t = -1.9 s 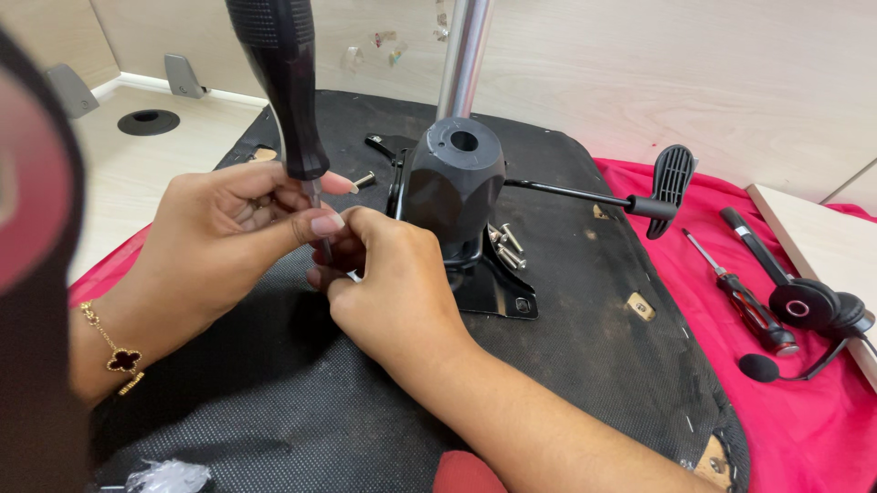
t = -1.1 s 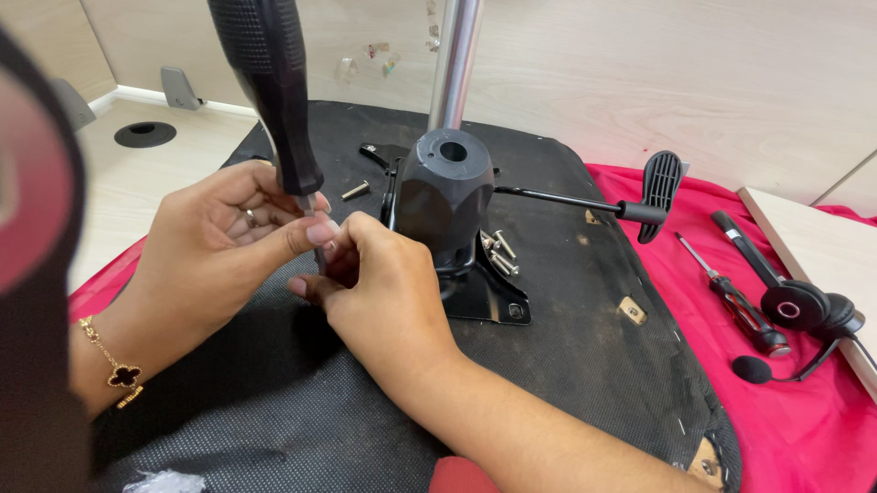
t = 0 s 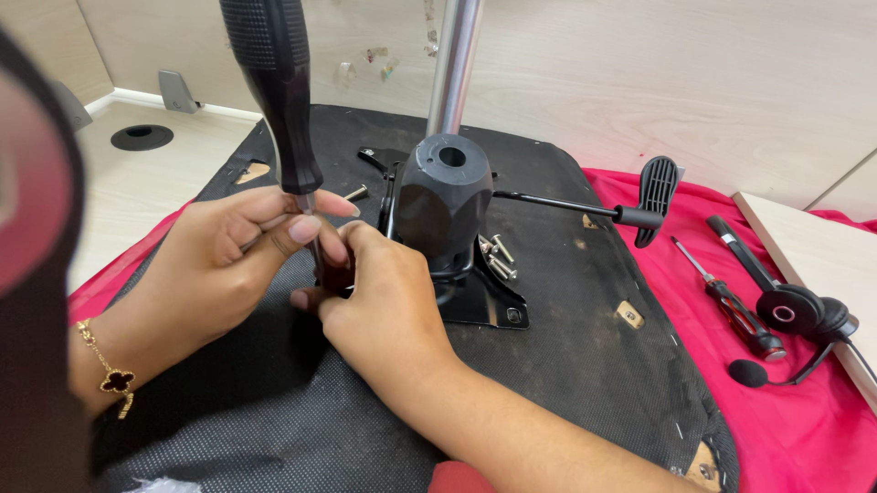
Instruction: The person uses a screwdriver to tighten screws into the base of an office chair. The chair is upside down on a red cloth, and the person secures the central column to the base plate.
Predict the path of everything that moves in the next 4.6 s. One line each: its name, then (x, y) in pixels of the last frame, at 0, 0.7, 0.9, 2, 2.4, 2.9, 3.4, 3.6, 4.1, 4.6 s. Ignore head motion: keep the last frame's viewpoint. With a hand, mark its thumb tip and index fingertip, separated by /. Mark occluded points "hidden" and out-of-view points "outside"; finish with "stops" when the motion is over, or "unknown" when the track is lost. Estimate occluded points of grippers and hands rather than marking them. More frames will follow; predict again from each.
large black-handled screwdriver: (289, 123) (284, 124) (277, 123) (370, 140) (317, 143) (294, 130) (290, 134) (291, 137) (281, 137) (295, 133)
left hand: (308, 225)/(338, 219) (318, 235)/(324, 201) (315, 238)/(323, 211) (329, 259)/(335, 209) (325, 244)/(326, 229) (319, 235)/(336, 214) (318, 231)/(325, 216) (314, 229)/(329, 222) (317, 232)/(329, 194) (318, 233)/(331, 189)
right hand: (314, 293)/(329, 268) (305, 283)/(321, 262) (305, 295)/(328, 270) (320, 281)/(326, 253) (327, 282)/(299, 236) (340, 285)/(315, 257) (316, 291)/(319, 264) (336, 288)/(304, 260) (306, 295)/(328, 278) (316, 283)/(329, 270)

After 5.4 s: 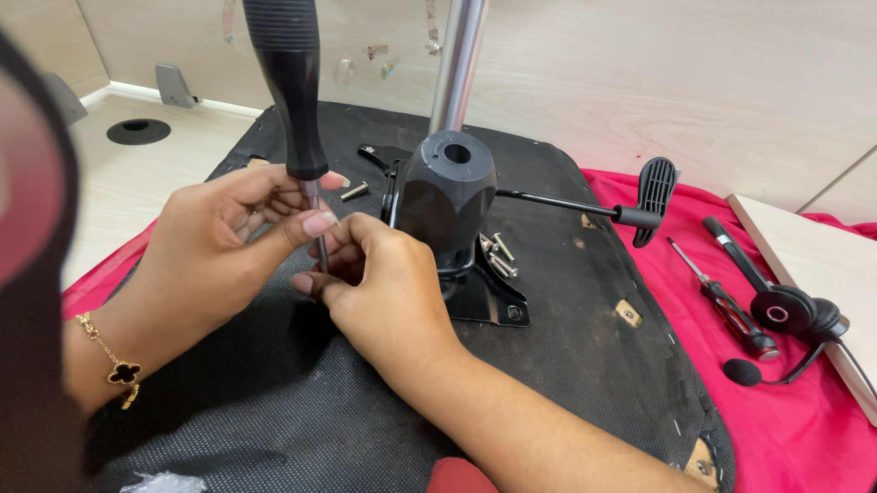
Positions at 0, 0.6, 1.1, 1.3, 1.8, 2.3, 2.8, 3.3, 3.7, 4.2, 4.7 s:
large black-handled screwdriver: (299, 118) (288, 122) (290, 119) (296, 120) (300, 121) (296, 119) (296, 121) (318, 122) (407, 99) (404, 101) (358, 73)
silver screw: (354, 192) (354, 192) (354, 192) (354, 192) (354, 192) (354, 192) (354, 192) (354, 192) (354, 192) (345, 185) (242, 150)
left hand: (316, 223)/(329, 185) (318, 230)/(326, 191) (316, 225)/(328, 219) (322, 226)/(338, 216) (315, 220)/(322, 186) (327, 231)/(341, 189) (320, 221)/(331, 212) (327, 227)/(327, 229) (309, 188)/(318, 176) (331, 185)/(338, 183) (248, 158)/(241, 140)
right hand: (316, 279)/(321, 260) (312, 265)/(321, 259) (327, 278)/(312, 250) (320, 274)/(314, 248) (315, 266)/(317, 249) (332, 273)/(315, 247) (323, 272)/(314, 252) (303, 264)/(322, 214) (332, 253)/(345, 192) (327, 232)/(340, 212) (292, 187)/(309, 167)

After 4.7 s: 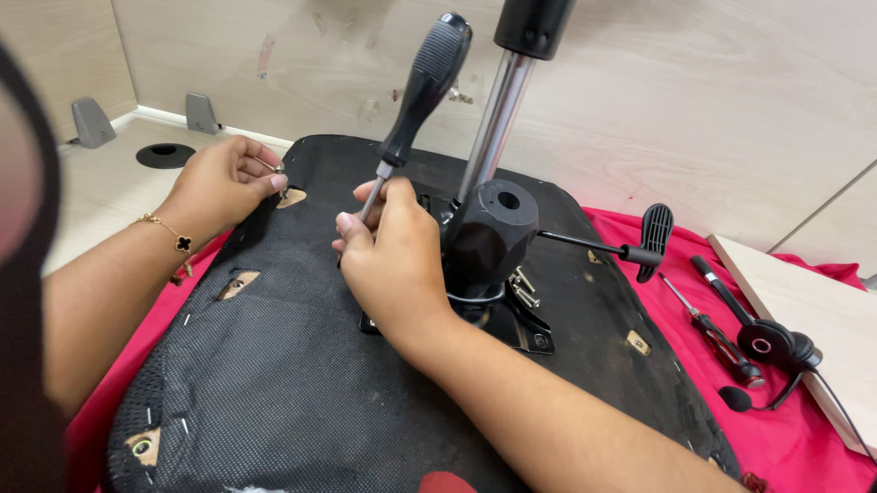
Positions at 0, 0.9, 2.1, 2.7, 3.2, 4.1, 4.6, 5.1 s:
large black-handled screwdriver: (411, 116) (352, 76) (311, 50) (326, 53) (339, 53) (341, 56) stops
left hand: (283, 182)/(276, 164) (276, 180)/(271, 163) (274, 167)/(270, 158) (280, 170)/(272, 149) (275, 168)/(274, 159) stops
right hand: (345, 216)/(360, 197) (312, 159)/(323, 146) (285, 130)/(288, 112) (290, 137)/(294, 111) (292, 126)/(297, 115) (288, 124)/(295, 112) (294, 122)/(303, 109) (296, 127)/(304, 115)

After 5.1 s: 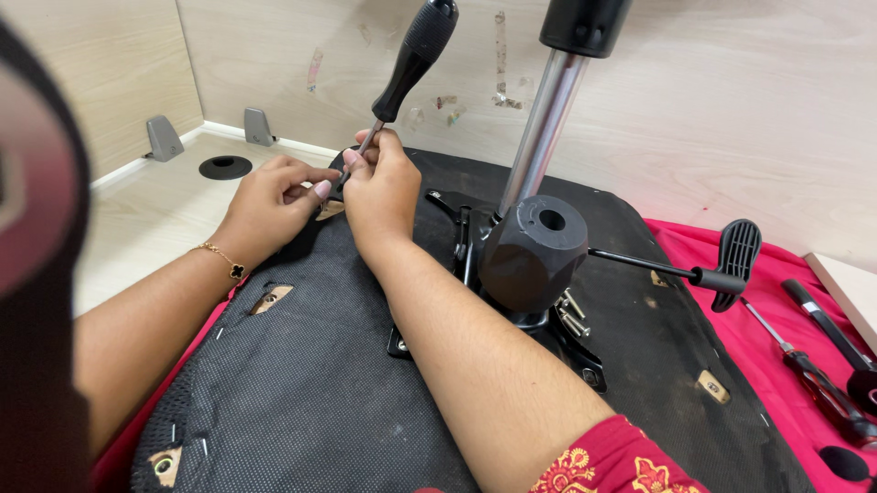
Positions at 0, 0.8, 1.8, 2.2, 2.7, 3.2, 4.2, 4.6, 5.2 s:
left hand: (331, 188)/(335, 173) (331, 193)/(333, 164) (332, 198)/(325, 181) (335, 202)/(329, 170) (338, 210)/(331, 170) (340, 209)/(326, 168) (336, 212)/(323, 168) (339, 210)/(328, 165) (341, 206)/(331, 167)

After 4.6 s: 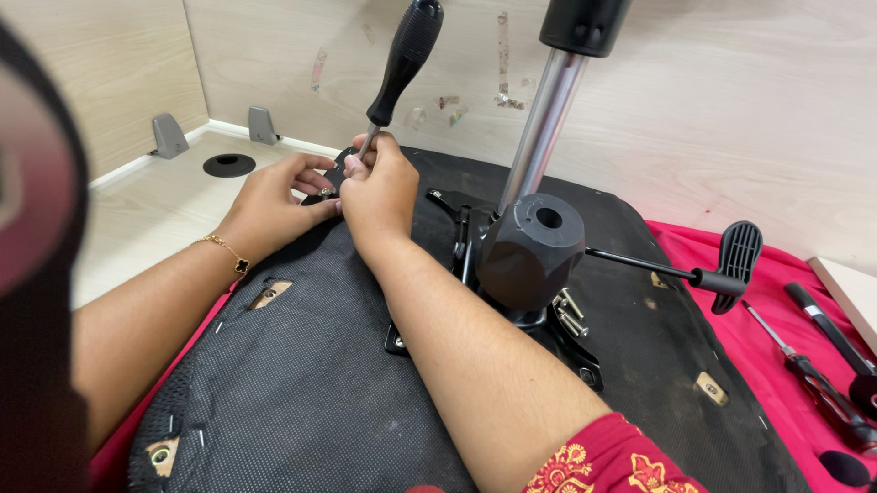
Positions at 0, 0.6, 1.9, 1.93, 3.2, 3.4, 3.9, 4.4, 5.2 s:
left hand: (342, 209)/(332, 165) (344, 206)/(335, 167) (328, 196)/(336, 172) (325, 197)/(339, 172) (348, 205)/(347, 180) (339, 195)/(337, 179) (328, 194)/(342, 179) (341, 202)/(342, 182) (342, 211)/(339, 188)

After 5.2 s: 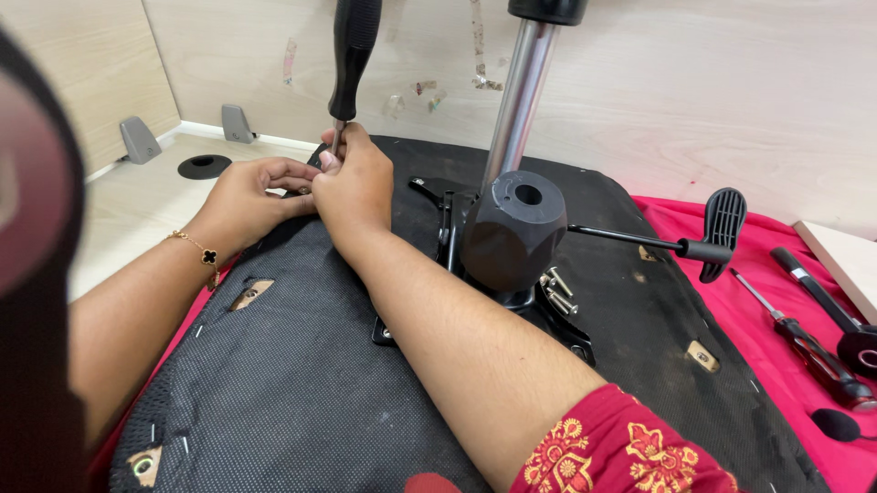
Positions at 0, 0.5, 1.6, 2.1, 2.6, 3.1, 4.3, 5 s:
left hand: (319, 205)/(315, 182) (295, 192)/(297, 173) (317, 193)/(321, 179) (303, 190)/(316, 171) (310, 200)/(296, 168) (292, 175)/(296, 165) (321, 204)/(320, 173) (321, 201)/(317, 173)

